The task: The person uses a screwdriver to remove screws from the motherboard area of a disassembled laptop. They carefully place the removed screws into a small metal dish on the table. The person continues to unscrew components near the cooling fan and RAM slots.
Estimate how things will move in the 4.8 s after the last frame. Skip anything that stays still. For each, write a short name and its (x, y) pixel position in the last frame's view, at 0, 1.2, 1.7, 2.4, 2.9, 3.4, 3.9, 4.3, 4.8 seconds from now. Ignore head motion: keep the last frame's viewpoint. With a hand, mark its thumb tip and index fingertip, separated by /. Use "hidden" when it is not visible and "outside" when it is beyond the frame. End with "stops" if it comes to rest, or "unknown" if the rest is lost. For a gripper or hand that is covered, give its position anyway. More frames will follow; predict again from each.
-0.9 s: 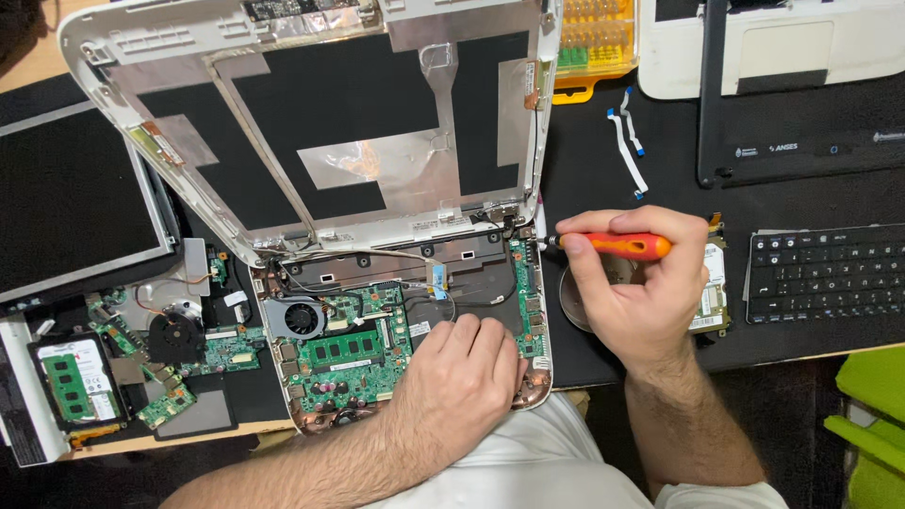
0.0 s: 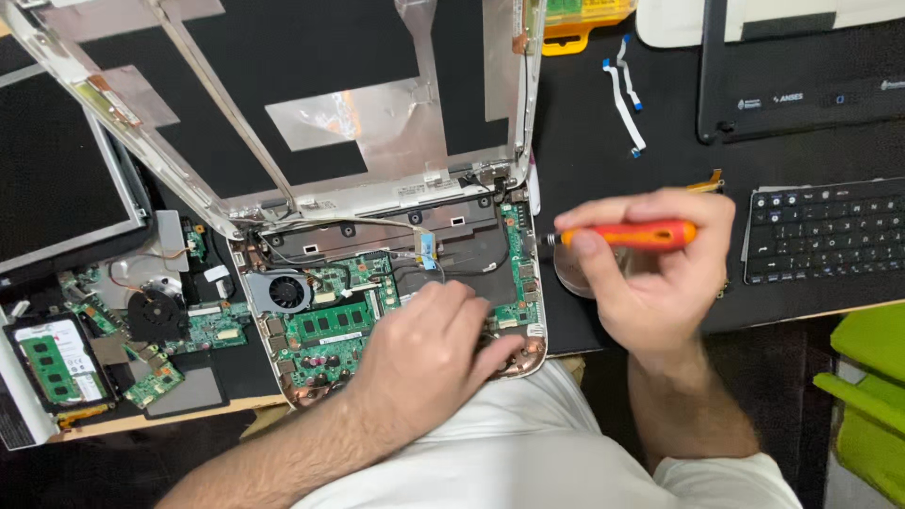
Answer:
orange-handled screwdriver: (626, 235) (534, 362) (517, 391) (522, 385) (524, 374) (530, 365) (537, 370) (555, 338) (606, 326)
left hand: (524, 342)/(480, 317) (479, 330)/(471, 318) (484, 330)/(467, 329) (485, 328)/(470, 326) (484, 330)/(471, 325) (486, 328)/(469, 327) (482, 331)/(474, 318) stops
right hand: (582, 234)/(641, 215) (503, 350)/(521, 348) (487, 417)/(520, 374) (502, 399)/(515, 368) (531, 383)/(508, 348) (542, 381)/(508, 343) (529, 407)/(554, 356) (583, 355)/(548, 305) (570, 337)/(608, 291)

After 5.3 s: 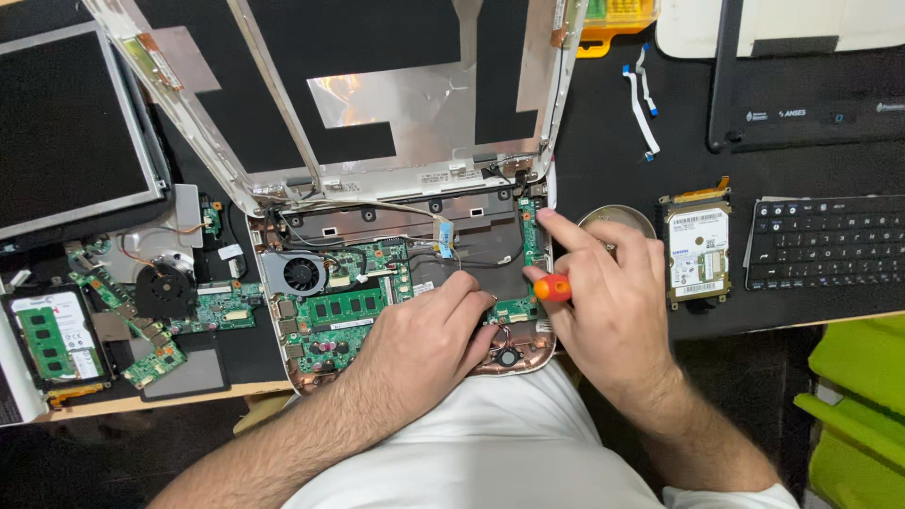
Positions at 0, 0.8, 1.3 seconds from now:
left hand: (489, 327)/(485, 306) (492, 324)/(485, 303) (554, 334)/(540, 258)
right hand: (531, 262)/(560, 278) (544, 264)/(564, 271) (565, 270)/(548, 238)

